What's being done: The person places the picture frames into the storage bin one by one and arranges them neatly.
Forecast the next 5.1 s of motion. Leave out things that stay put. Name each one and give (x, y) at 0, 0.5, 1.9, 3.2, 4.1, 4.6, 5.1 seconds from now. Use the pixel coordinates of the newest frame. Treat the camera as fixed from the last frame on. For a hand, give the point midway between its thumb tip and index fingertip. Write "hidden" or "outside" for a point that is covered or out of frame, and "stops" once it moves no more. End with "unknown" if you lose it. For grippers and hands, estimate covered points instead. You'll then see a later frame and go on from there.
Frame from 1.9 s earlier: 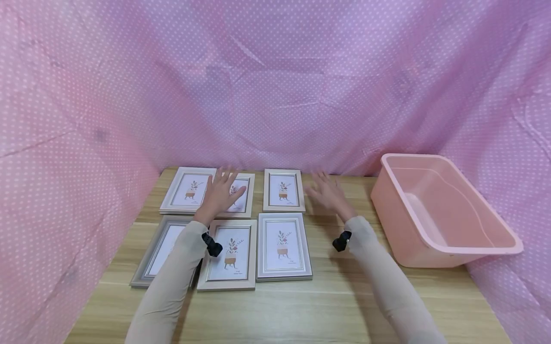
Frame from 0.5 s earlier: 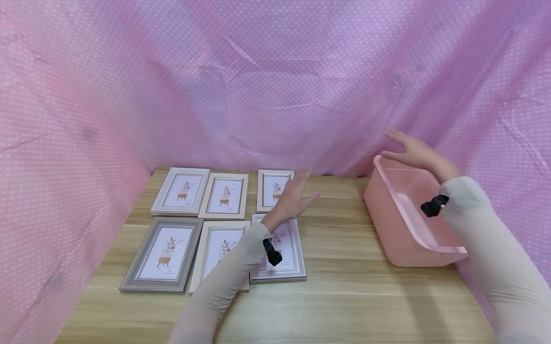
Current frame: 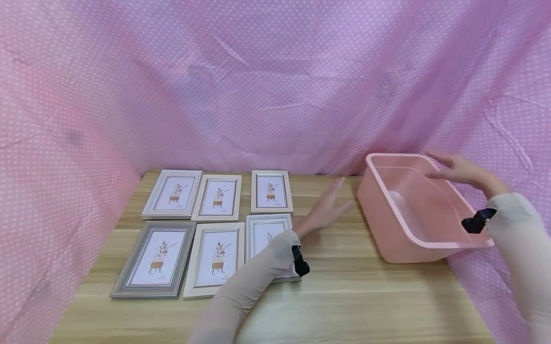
pink plastic storage bin: (419, 207) (421, 206) (390, 203) (343, 197) stops
left hand: (348, 190) (383, 200) (363, 194) (308, 188) (303, 187) (298, 186) (260, 176)
right hand: (428, 163) (438, 175) (418, 183) (376, 180) stops

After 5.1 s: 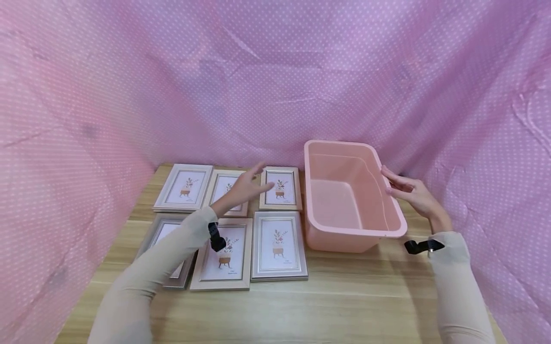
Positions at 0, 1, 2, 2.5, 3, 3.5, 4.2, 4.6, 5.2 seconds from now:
left hand: (269, 172) (261, 167) (266, 172) (266, 171) (267, 172) (268, 169) (268, 163) (268, 158) (266, 155)

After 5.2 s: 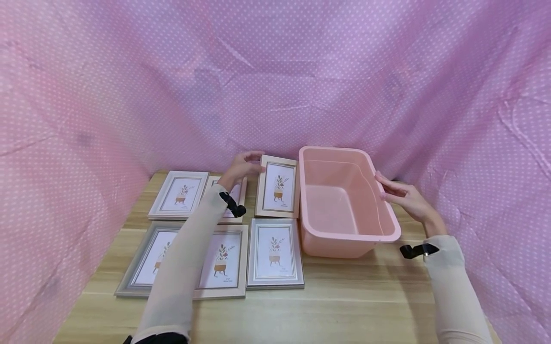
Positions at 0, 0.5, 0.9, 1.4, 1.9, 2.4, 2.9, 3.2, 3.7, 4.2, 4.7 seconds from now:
small cream picture frame: (278, 187) (277, 186) (274, 182) (266, 177) (268, 163) (283, 140) (307, 129) (323, 128) (335, 134) (340, 144) (338, 153)
left hand: (262, 162) (261, 159) (257, 154) (248, 147) (245, 132) (253, 108) (275, 97) (291, 97) (307, 104) (317, 115) (322, 126)

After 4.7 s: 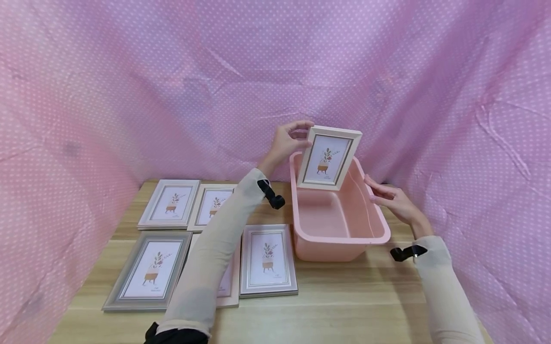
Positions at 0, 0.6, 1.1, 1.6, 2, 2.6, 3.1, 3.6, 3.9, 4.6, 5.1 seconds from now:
small cream picture frame: (327, 159) (325, 166) (322, 171) (321, 175) stops
left hand: (311, 133) (309, 144) (309, 148) (309, 153) (309, 156) (307, 155) (306, 153) (303, 149) (290, 149) (228, 166) (207, 169)

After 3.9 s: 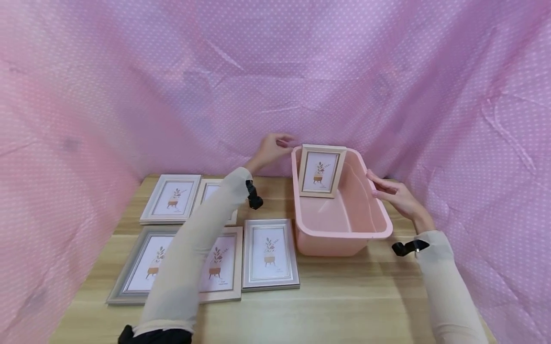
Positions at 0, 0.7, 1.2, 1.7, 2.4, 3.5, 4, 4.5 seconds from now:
left hand: (291, 144) (229, 161) (209, 163) (200, 169) (201, 180) (205, 185) (206, 178) (210, 172)

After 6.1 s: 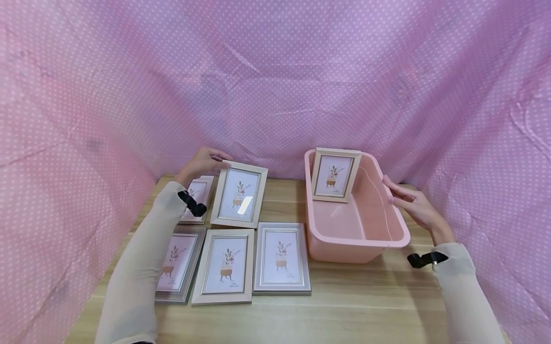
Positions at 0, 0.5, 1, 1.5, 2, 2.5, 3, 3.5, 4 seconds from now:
small cream picture frame: (239, 195) (239, 194) (240, 192) (242, 183) (248, 175) (258, 161) (275, 148) (298, 136) (325, 140)
left hand: (226, 164) (228, 163) (230, 160) (225, 149) (227, 141) (234, 127) (248, 112) (268, 103) (299, 106)

